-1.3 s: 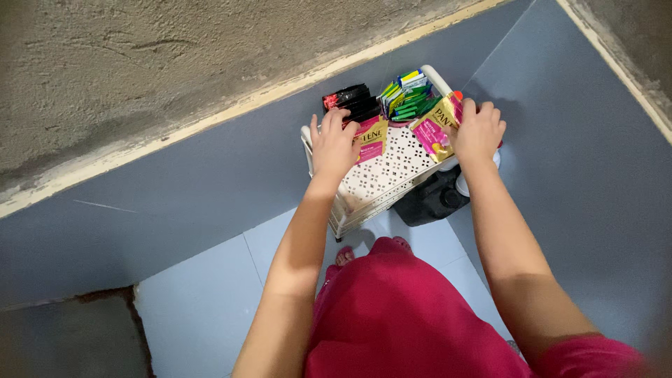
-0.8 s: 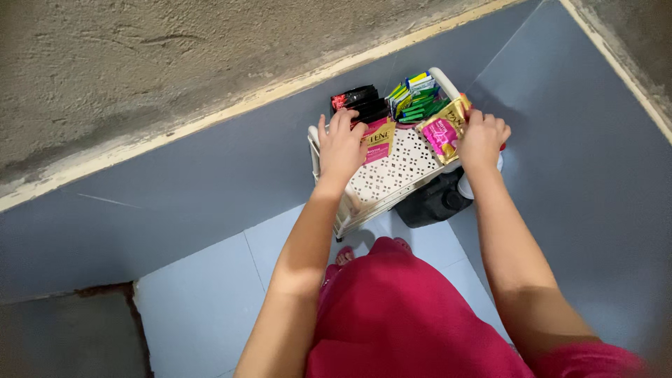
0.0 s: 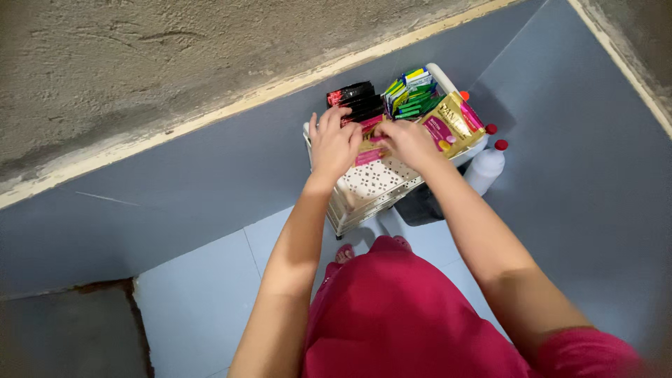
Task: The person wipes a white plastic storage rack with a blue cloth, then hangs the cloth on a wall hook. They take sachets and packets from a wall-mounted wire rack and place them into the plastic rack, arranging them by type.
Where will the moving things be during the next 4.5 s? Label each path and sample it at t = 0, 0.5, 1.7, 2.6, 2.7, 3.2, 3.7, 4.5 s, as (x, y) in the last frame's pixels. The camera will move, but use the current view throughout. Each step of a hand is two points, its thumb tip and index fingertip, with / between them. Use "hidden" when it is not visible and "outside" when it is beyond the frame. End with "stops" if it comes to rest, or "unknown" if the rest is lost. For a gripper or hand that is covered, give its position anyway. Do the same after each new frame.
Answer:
gold and pink Pantene sachet stack: (453, 125) (453, 125) (453, 125) (453, 125) (453, 125) (465, 127) (456, 147) (361, 134)
small bunch of gold and pink Pantene sachets: (369, 144) (371, 143) (382, 143) (367, 139) (367, 140) (375, 143) (377, 151) (390, 135)
white plastic storage rack: (388, 168) (388, 168) (388, 168) (388, 168) (388, 168) (388, 168) (388, 168) (403, 155)
left hand: (359, 131)/(358, 128) (357, 143)/(356, 129) (361, 145)/(352, 121) (377, 156)/(336, 143) (376, 157)/(335, 144) (408, 177)/(369, 146) (419, 179)/(394, 139) (348, 150)/(341, 147)
right hand: (379, 143)/(383, 133) (377, 134)/(384, 127) (386, 145)/(403, 116) (378, 146)/(391, 114) (379, 145)/(390, 115) (478, 131)/(502, 121) (477, 138)/(490, 128) (457, 110)/(473, 110)

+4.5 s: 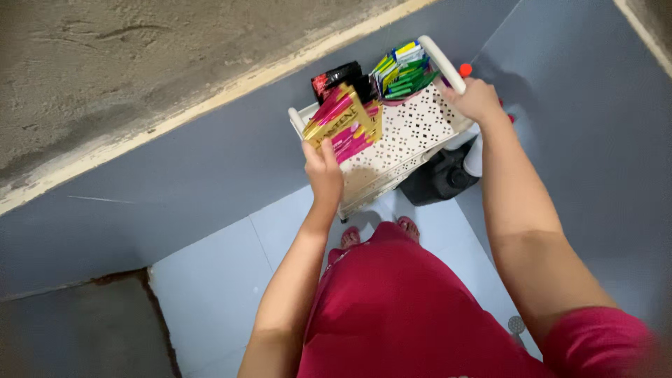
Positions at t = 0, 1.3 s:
gold and pink Pantene sachet stack: (338, 124) (251, 132)
small bunch of gold and pink Pantene sachets: (371, 122) (356, 132)
left hand: (328, 142)/(322, 139) (246, 153)/(236, 143)
right hand: (441, 89)/(458, 87) (361, 134)/(372, 112)

